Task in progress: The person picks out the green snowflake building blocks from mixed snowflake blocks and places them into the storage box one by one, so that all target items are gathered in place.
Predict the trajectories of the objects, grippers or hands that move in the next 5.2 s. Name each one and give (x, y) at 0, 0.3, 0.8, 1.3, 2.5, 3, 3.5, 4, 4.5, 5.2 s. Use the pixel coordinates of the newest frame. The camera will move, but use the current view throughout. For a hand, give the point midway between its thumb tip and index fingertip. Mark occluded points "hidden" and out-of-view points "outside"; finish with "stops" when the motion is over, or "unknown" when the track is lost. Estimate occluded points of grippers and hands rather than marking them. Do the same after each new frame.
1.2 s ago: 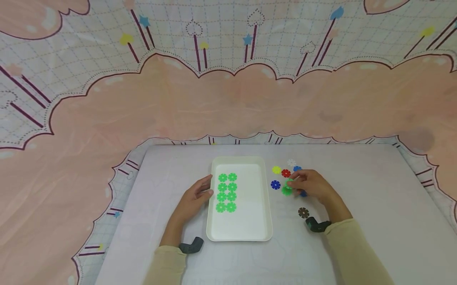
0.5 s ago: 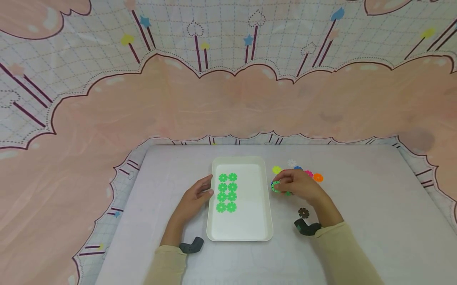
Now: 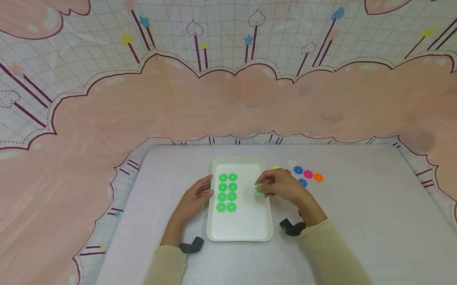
green snowflake block: (260, 190) (248, 192) (233, 199) (226, 211) (220, 218) stops
right hand: (252, 188) (240, 190) (228, 198) (220, 207) (218, 213) (218, 213) (218, 209) (233, 196) (261, 181) (280, 188)

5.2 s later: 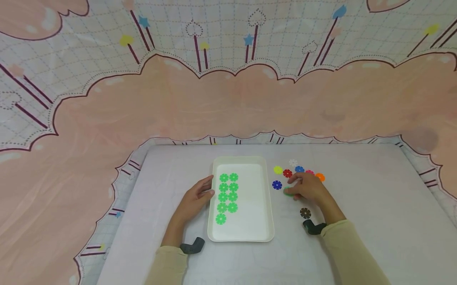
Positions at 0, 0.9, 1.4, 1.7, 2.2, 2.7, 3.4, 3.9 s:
green snowflake block: (288, 191) (288, 191) (287, 191) (287, 191) (288, 191) (287, 193) (261, 192) (238, 206)
right hand: (281, 188) (285, 193) (284, 191) (284, 191) (284, 190) (282, 189) (256, 188) (234, 202)

